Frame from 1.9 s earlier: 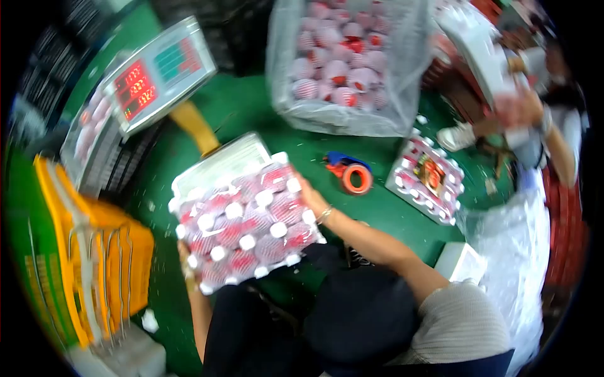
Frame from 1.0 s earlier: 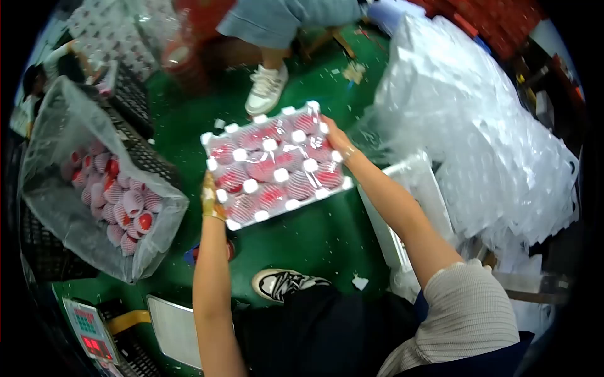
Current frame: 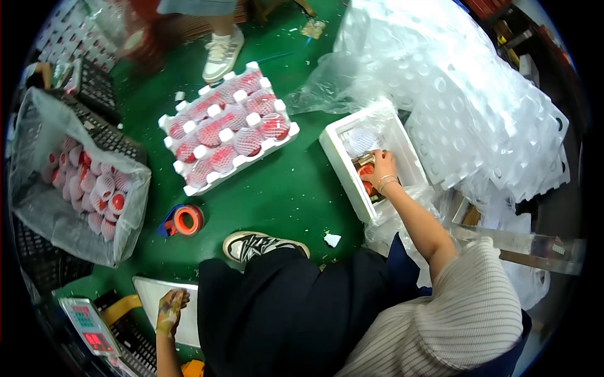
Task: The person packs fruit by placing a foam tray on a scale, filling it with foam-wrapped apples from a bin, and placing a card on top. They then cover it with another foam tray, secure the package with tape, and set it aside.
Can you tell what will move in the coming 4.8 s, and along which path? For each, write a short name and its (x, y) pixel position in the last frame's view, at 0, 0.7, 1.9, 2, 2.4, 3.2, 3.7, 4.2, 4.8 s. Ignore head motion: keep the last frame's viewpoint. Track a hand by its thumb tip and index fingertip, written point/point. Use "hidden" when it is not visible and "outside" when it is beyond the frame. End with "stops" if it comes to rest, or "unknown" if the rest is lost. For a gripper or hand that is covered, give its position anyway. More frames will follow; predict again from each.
printed fruit card: (367, 175) (378, 171) (216, 244) (216, 243) (209, 238) (215, 253) stops
printed fruit card: (367, 177) (378, 173) (223, 238) (223, 238) (219, 231) (228, 241) (230, 240) (235, 236) (237, 237)
left hand: (181, 291)/(185, 291) (196, 347)/(199, 343) (188, 242)/(185, 232) (176, 242)/(176, 231) (167, 248)/(172, 235) (159, 253)/(166, 246) (151, 248)/(155, 242) (161, 250)/(159, 235) (162, 250)/(161, 234)
right hand: (363, 174)/(374, 152) (391, 158)/(394, 151) (180, 216)/(177, 227) (180, 216)/(178, 226) (180, 199)/(178, 207) (176, 221)/(173, 226) (178, 223)/(178, 231) (185, 243)/(178, 226) (190, 258)/(177, 231)

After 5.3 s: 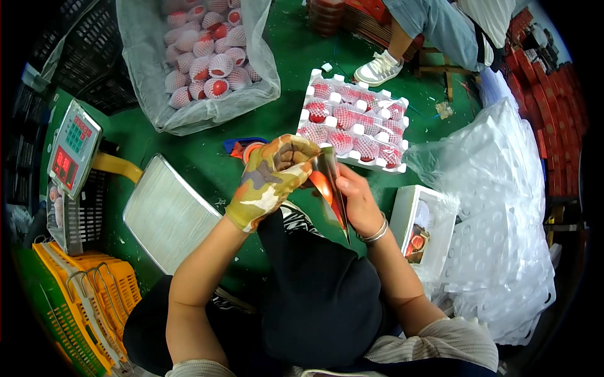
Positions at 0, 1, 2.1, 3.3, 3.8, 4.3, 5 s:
printed fruit card: (336, 193) (362, 130) stops
printed fruit card: (325, 191) (352, 224) (418, 253) (418, 253) (418, 253) (418, 253) hidden
white foam tray with holes: hidden hidden (515, 248) (544, 205) (580, 195) hidden (150, 231)
white foam tray with holes: hidden hidden (496, 260) (514, 223) (535, 160) (506, 116) (506, 116)
left hand: (316, 166)/(316, 151) (347, 206)/(349, 198) (293, 172)/(296, 169) (237, 319)/(239, 303) (227, 308)/(229, 292) (175, 279)/(174, 259) (150, 271)/(155, 262)
right hand: (338, 178)/(317, 166) (383, 171)/(392, 148) (516, 257)/(529, 254) (552, 252)/(549, 257) (566, 224)/(559, 223) unknown

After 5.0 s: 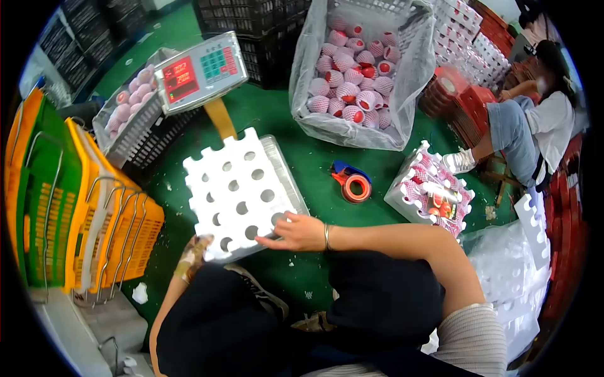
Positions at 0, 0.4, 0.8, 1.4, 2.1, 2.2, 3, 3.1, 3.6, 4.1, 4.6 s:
white foam tray with holes: (240, 195) (214, 198) (224, 202) (267, 220) (273, 203) (271, 201) (256, 211) stops
apple in foam net: hidden hidden (348, 92) (272, 151) (213, 199) (211, 200) (203, 198) stops
apple in foam net: hidden hidden hidden hidden hidden hidden (333, 112) (290, 139) (224, 187) stops
apple in foam net: hidden hidden hidden hidden hidden hidden hidden hidden hidden (352, 112) (314, 135)
left hand: (207, 231)/(210, 226) (266, 241)/(262, 231) (174, 229)/(162, 218) (208, 225)/(199, 213) (218, 226)/(211, 224) (219, 225)/(213, 223) (188, 224)/(185, 219) (188, 221)/(186, 215) (218, 192)/(216, 178) (230, 192)/(228, 182) (202, 216)/(200, 205)
right hand: (283, 238)/(256, 238) (308, 190)/(314, 154) (347, 103)/(341, 84) (272, 155)/(268, 146) (211, 202)/(224, 190) (211, 202)/(221, 191) (338, 103)/(330, 101) (296, 131)/(286, 129) (227, 189)/(235, 182) (350, 113)/(359, 103) (318, 131)/(304, 137)

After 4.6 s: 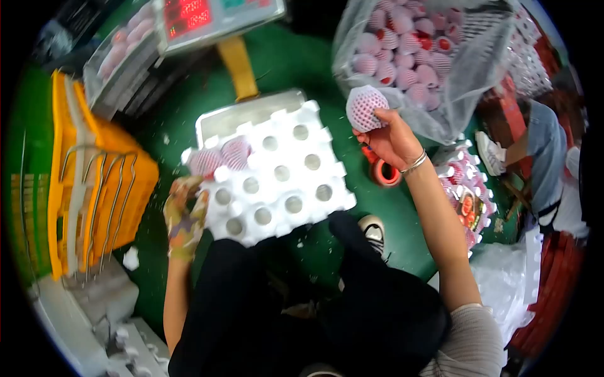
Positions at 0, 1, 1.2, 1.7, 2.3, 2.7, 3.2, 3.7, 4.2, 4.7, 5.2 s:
apple in foam net: (366, 107) (272, 140) stops
apple in foam net: hidden (429, 89) (419, 92) (388, 142) (297, 180) (292, 184) (309, 126) (306, 127) (301, 130) stops
apple in foam net: hidden hidden hidden hidden hidden hidden hidden (454, 59) (441, 56) (241, 222) (213, 204)
left hand: (203, 195)/(200, 181) (270, 147)/(270, 136) (269, 155)/(269, 138) (226, 198)/(220, 178) (307, 203)/(288, 167) (304, 205)/(276, 170) (306, 178)/(295, 142) (303, 139)/(307, 127) (249, 166)/(251, 148) (256, 236)/(236, 205) (222, 212)/(209, 187)
right hand: (376, 106)/(354, 107) (354, 108)/(362, 96) (412, 95)/(432, 79) (403, 129)/(372, 123) (316, 187)/(318, 165) (309, 211)/(306, 204) (307, 143)/(322, 117) (341, 118)/(346, 108) (432, 63)/(441, 51) (263, 213)/(262, 209) (355, 139)/(356, 120)

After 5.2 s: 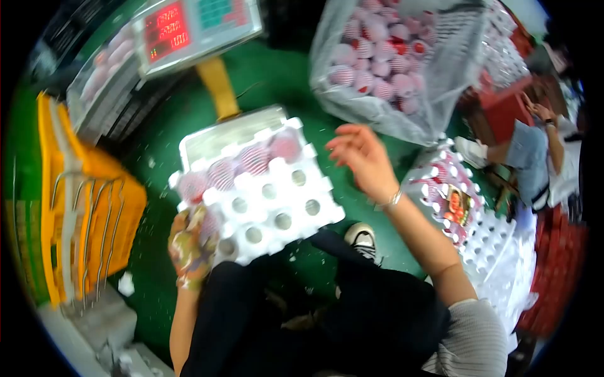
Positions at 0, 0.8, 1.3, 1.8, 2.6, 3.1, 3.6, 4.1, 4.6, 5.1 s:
apple in foam net: hidden (380, 84) (247, 206) (236, 201) stops
apple in foam net: hidden hidden hidden hidden (395, 126) (260, 214) (269, 228) (270, 189) stops
left hand: (214, 233)/(200, 208) (206, 238)/(192, 213) (218, 248)/(207, 228) (241, 219)/(239, 205) (218, 231)/(214, 219) (266, 238)/(246, 196) (278, 240)/(270, 209) (279, 199)/(288, 183) (271, 204)/(271, 189) (279, 212)/(276, 177)
right hand: (340, 150)/(339, 132) (386, 97)/(384, 77) (248, 229)/(250, 189) (251, 217)/(252, 195) (408, 135)/(395, 112) (266, 231)/(263, 195) (276, 208)/(273, 204) (356, 167)/(354, 161) (397, 154)/(395, 150) (399, 98)/(397, 91)

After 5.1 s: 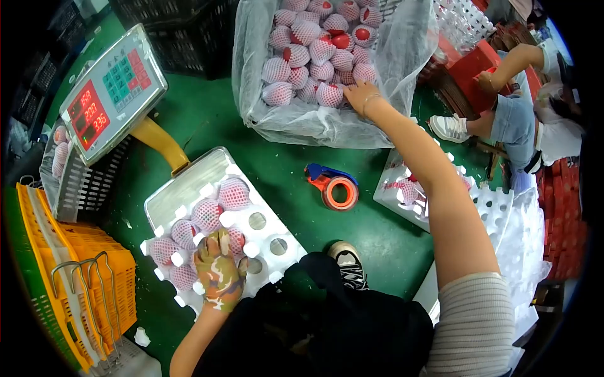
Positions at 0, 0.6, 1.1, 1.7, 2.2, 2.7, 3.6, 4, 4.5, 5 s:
apple in foam net: (353, 96) (323, 179) (258, 217) (257, 220) stops
apple in foam net: hidden hidden hidden (364, 58) (345, 75) (243, 285) (203, 303) (207, 301) (207, 301) hidden
apple in foam net: hidden hidden hidden (372, 15) (372, 15) (372, 15) (372, 15) (372, 15) (241, 255) (212, 306)
left hand: (240, 262)/(226, 232) (239, 263)/(239, 241) (242, 256)/(234, 235) (258, 236)/(251, 219) (200, 271)/(187, 256) (254, 307)/(222, 275) (204, 302)/(185, 285) (199, 298)/(181, 282) (193, 316)/(177, 304) (210, 314)/(207, 297)
right hand: (351, 98)/(348, 90) (338, 173)/(313, 164) (250, 229)/(266, 204) (354, 74)/(360, 62) (347, 86)/(349, 71) (247, 299)/(235, 276) (377, 40)/(377, 25) (365, 36)/(365, 25) (253, 242)/(251, 229) (224, 310)/(214, 292)

